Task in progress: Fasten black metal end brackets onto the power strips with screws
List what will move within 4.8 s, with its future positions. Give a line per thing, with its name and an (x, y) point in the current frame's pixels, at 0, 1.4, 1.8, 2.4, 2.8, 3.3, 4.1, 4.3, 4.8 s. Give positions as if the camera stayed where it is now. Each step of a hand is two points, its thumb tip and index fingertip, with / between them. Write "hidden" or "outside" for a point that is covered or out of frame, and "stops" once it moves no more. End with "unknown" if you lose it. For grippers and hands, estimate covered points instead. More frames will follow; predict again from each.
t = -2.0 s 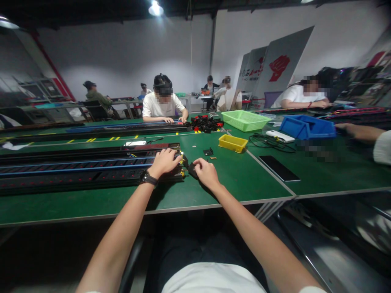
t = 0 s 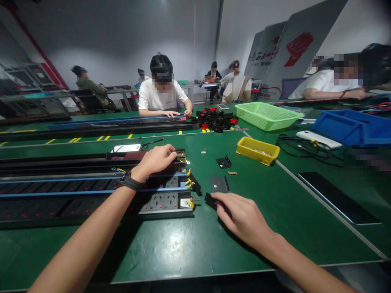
left hand: (176, 154)/(175, 155) (180, 159)/(179, 149) (180, 157)/(179, 148) (178, 157)/(180, 149) (180, 148)/(180, 149) (179, 159)/(180, 149) (180, 161)/(180, 148) (179, 161)/(180, 149) (182, 162)/(180, 149)
right hand: (220, 206)/(210, 198) (216, 213)/(206, 205) stops

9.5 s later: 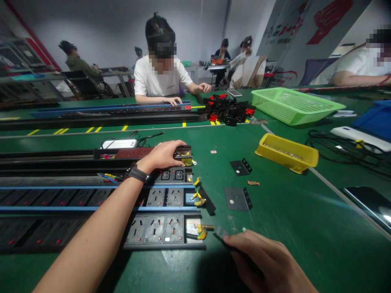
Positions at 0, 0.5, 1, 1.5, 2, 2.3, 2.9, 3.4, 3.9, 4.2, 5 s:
black metal end bracket: (222, 235) (222, 236) (225, 240) (220, 241) (214, 246) (215, 246) (224, 252) stops
brass screw: (254, 183) (254, 183) (254, 183) (254, 183) (254, 183) (254, 183) (254, 183) (254, 180) (198, 148) (193, 149) (184, 146)
left hand: (183, 166)/(187, 147) (184, 167)/(187, 147) (188, 148)/(187, 149) (186, 144)/(179, 155) (185, 146)/(177, 155) (186, 147)/(177, 155) (185, 146)/(179, 154) (185, 147)/(180, 154) (188, 149)/(187, 147) (193, 150)/(193, 149) (186, 143)/(185, 139)
right hand: (241, 254)/(224, 246) (240, 255)/(223, 244) (238, 251)/(222, 242) (231, 262)/(219, 253) (230, 270)/(219, 262) (228, 272)/(228, 270) (278, 202)/(265, 192) (263, 182)/(258, 182) (201, 150)/(200, 149) (194, 153)/(189, 153) (192, 161)/(191, 161)

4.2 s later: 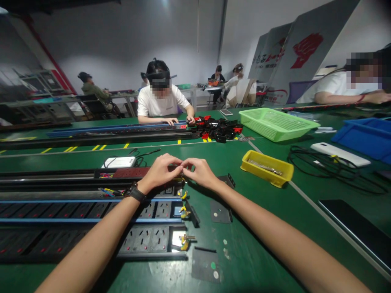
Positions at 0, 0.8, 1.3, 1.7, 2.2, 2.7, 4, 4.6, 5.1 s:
left hand: (182, 167)/(183, 167) (177, 161)/(177, 157) (177, 161)/(176, 159) (177, 163)/(175, 164) (176, 168)/(175, 169) (176, 171)/(175, 172) (179, 171)/(177, 172) stops
right hand: (184, 169)/(180, 170) (183, 177)/(182, 177) (186, 176)/(186, 176) (186, 172)/(183, 173) (190, 167)/(189, 169) (190, 167)/(190, 168) (190, 168)/(189, 169) (189, 168)/(188, 170) (188, 169)/(185, 170)

